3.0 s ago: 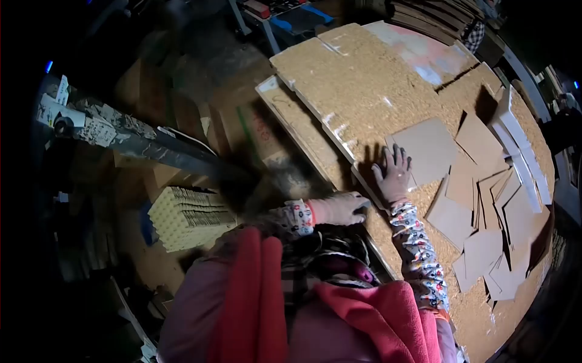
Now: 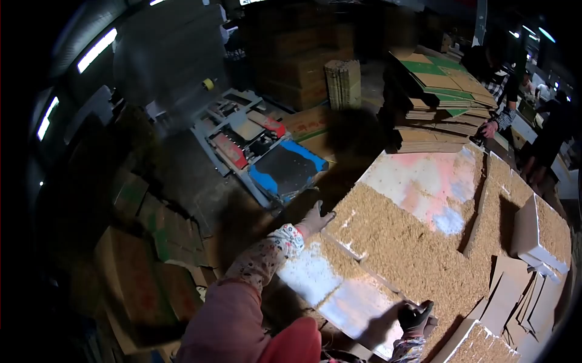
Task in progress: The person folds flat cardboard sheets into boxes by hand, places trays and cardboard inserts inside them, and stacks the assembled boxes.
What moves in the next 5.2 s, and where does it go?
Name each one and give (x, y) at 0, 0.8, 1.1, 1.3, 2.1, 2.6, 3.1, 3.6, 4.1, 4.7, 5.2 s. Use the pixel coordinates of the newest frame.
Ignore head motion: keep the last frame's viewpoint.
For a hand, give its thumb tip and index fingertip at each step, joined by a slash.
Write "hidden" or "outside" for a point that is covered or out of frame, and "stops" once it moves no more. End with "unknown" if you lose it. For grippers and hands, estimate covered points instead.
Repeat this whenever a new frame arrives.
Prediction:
white foam tray of husks: (396, 247) (388, 240) (409, 262) (446, 302) outside stops
stack of flat green-striped cartons: hidden hidden hidden hidden (410, 224) (410, 224) (410, 224) (410, 224) (419, 239) (409, 254) (365, 281)
left hand: (334, 222)/(324, 204) (333, 215)/(339, 219) (319, 224)/(331, 233) (357, 259)/(362, 259) (405, 357)/(396, 339) (252, 341)/(252, 332) (168, 192)/(157, 147) (253, 131)/(241, 82) (396, 163)/(392, 150) (330, 223)/(329, 218) (261, 281)/(261, 274)
right hand: (409, 309)/(421, 296) (419, 290)/(433, 290) (452, 306)/(454, 305) (488, 347)/(483, 335) unknown

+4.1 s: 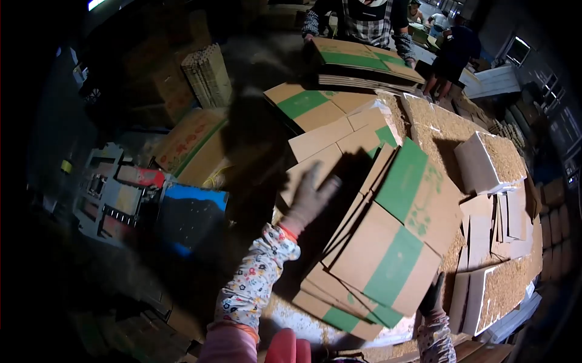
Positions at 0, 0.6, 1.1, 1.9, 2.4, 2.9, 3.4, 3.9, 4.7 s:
stack of flat green-striped cartons: (382, 236) (374, 248) (353, 306) (316, 301) (331, 317) (346, 331) stops
brown and green cardboard box: hidden hidden hidden (300, 304) (359, 357) outside outside outside (388, 318)
left hand: (333, 185)/(316, 165) (282, 276)/(275, 269) outside (207, 264)/(216, 248) (304, 334)/(292, 316) outside unknown
right hand: (440, 272)/(423, 262) (433, 274)/(423, 267) (434, 252)/(421, 235) (344, 251)/(347, 245) (451, 315)/(453, 285) (527, 344)/(527, 331) (493, 341)/(518, 299) outside/(486, 346) (487, 327)/(488, 328)

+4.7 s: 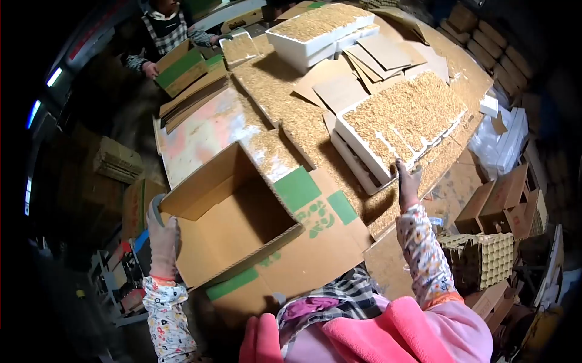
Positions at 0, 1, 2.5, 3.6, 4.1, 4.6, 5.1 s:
white foam tray of husks: (405, 120) (237, 165) hidden hidden hidden hidden hidden
brown and green cardboard box: (227, 216) (260, 245) (239, 205) (181, 191) stops
brown and green cardboard box: hidden hidden hidden (210, 241) (237, 255) (234, 274) (190, 243)
left hand: (170, 220)/(159, 199) (146, 203)/(168, 184) (208, 215)/(201, 194) (186, 228)/(172, 222) (210, 284)/(191, 273) (240, 322)/(214, 299) (123, 264)/(133, 263)
right hand: (400, 162)/(416, 163) (262, 156)/(263, 155) (278, 156)/(258, 147) (242, 156)/(248, 134) (307, 211)/(309, 191) (322, 214)/(314, 200) (289, 113)/(279, 105)

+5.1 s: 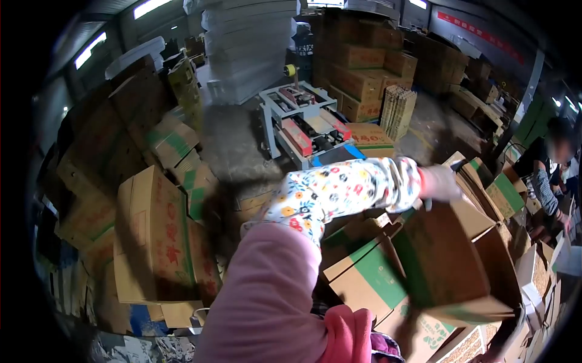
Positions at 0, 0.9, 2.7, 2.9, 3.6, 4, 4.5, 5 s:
white foam tray of husks: (468, 346) hidden (478, 279) (469, 281) (441, 286) hidden hidden hidden
brown and green cardboard box: (455, 259) (454, 274) (437, 315) (445, 321) (443, 285) (466, 289) (456, 287) (501, 244)
plain cardboard insert: hidden hidden hidden hidden (507, 283) (428, 286) (439, 198) (439, 198)
left hand: (458, 205)/(448, 208) (446, 257)/(438, 241) (488, 237)/(488, 241) (490, 249)/(491, 253) (455, 241)/(458, 231) (434, 291)/(452, 276) (429, 270)/(429, 251) (413, 191)/(418, 192)
right hand: (518, 304)/(517, 295) (487, 317)/(480, 310) (506, 304)/(502, 305) (498, 302)/(497, 302) (521, 319)/(521, 316) (449, 327)/(452, 314) (471, 317)/(467, 313) (502, 285)/(503, 281)

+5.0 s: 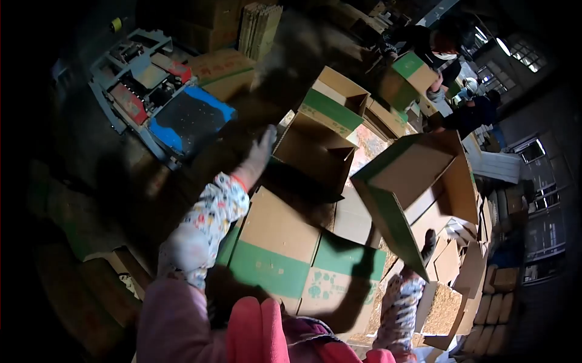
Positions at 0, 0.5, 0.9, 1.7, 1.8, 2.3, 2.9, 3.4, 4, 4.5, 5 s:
white foam tray of husks: (441, 309) (441, 309) (441, 309) (441, 309) (441, 309) (441, 309) (441, 309) (441, 309) (435, 304) (400, 251) (357, 248)
brown and green cardboard box: (418, 195) (322, 138) stops
brown and green cardboard box: (300, 263) (300, 263) (300, 263) (348, 219) (352, 230) (349, 234) (372, 252) (306, 235) (310, 238) (326, 280) (324, 254)
left hand: (268, 143)/(278, 141) (244, 157)/(249, 149) (252, 310)/(248, 261) (394, 326)/(360, 303) (388, 337)/(379, 295) (366, 265)/(361, 211) (348, 320)/(357, 284) (337, 214)/(341, 193) (331, 212)/(338, 198) (359, 194)/(363, 201) (343, 210)/(346, 194)
right hand: (426, 237)/(426, 229) (360, 191)/(367, 186) (398, 337)/(398, 324) (421, 248)/(447, 234) (407, 258)/(439, 240) (433, 278)/(427, 264) (475, 313)/(446, 291) (438, 325)/(440, 326) (436, 330)/(431, 322) (445, 317)/(442, 297) (409, 301)/(414, 290)

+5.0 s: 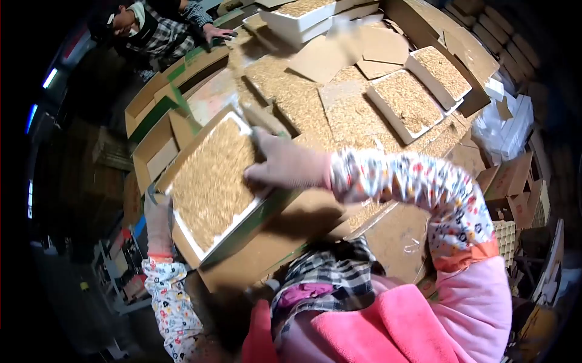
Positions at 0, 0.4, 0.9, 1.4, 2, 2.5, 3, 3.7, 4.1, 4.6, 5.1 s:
white foam tray of husks: (214, 181) (223, 194) hidden hidden hidden hidden hidden hidden hidden hidden hidden
white foam tray of husks: (405, 104) (405, 104) (405, 104) (405, 104) (405, 104) (405, 104) (405, 104) (405, 104) (405, 104) (405, 104) (397, 87)
brown and green cardboard box: (227, 204) (220, 187) (207, 221) (202, 201) (221, 95) (150, 152) stops
brown and green cardboard box: hidden hidden hidden hidden (284, 206) (284, 206) (281, 200) (270, 156) (277, 167) (255, 204) (240, 238)
plain cardboard insert: (350, 111) (352, 103) (209, 171) (144, 154) stops
left hand: (165, 193)/(161, 182) (170, 193)/(154, 188) (147, 185)/(133, 174) (159, 217)/(148, 199) (151, 196)/(147, 188) (149, 218)/(151, 212) (162, 298)/(149, 272) (213, 235)/(196, 209) (189, 213)/(207, 206) (162, 210)/(147, 197) (180, 212)/(169, 200)
right hand: (253, 168)/(254, 150) (327, 108)/(339, 94) (218, 201)/(201, 200) (236, 136)/(221, 129) (278, 94)/(273, 87) (183, 134)/(192, 128) (349, 129)/(329, 119) (264, 123)/(265, 105) (306, 151)/(294, 141) (270, 156)/(259, 134) (412, 107)/(412, 108)

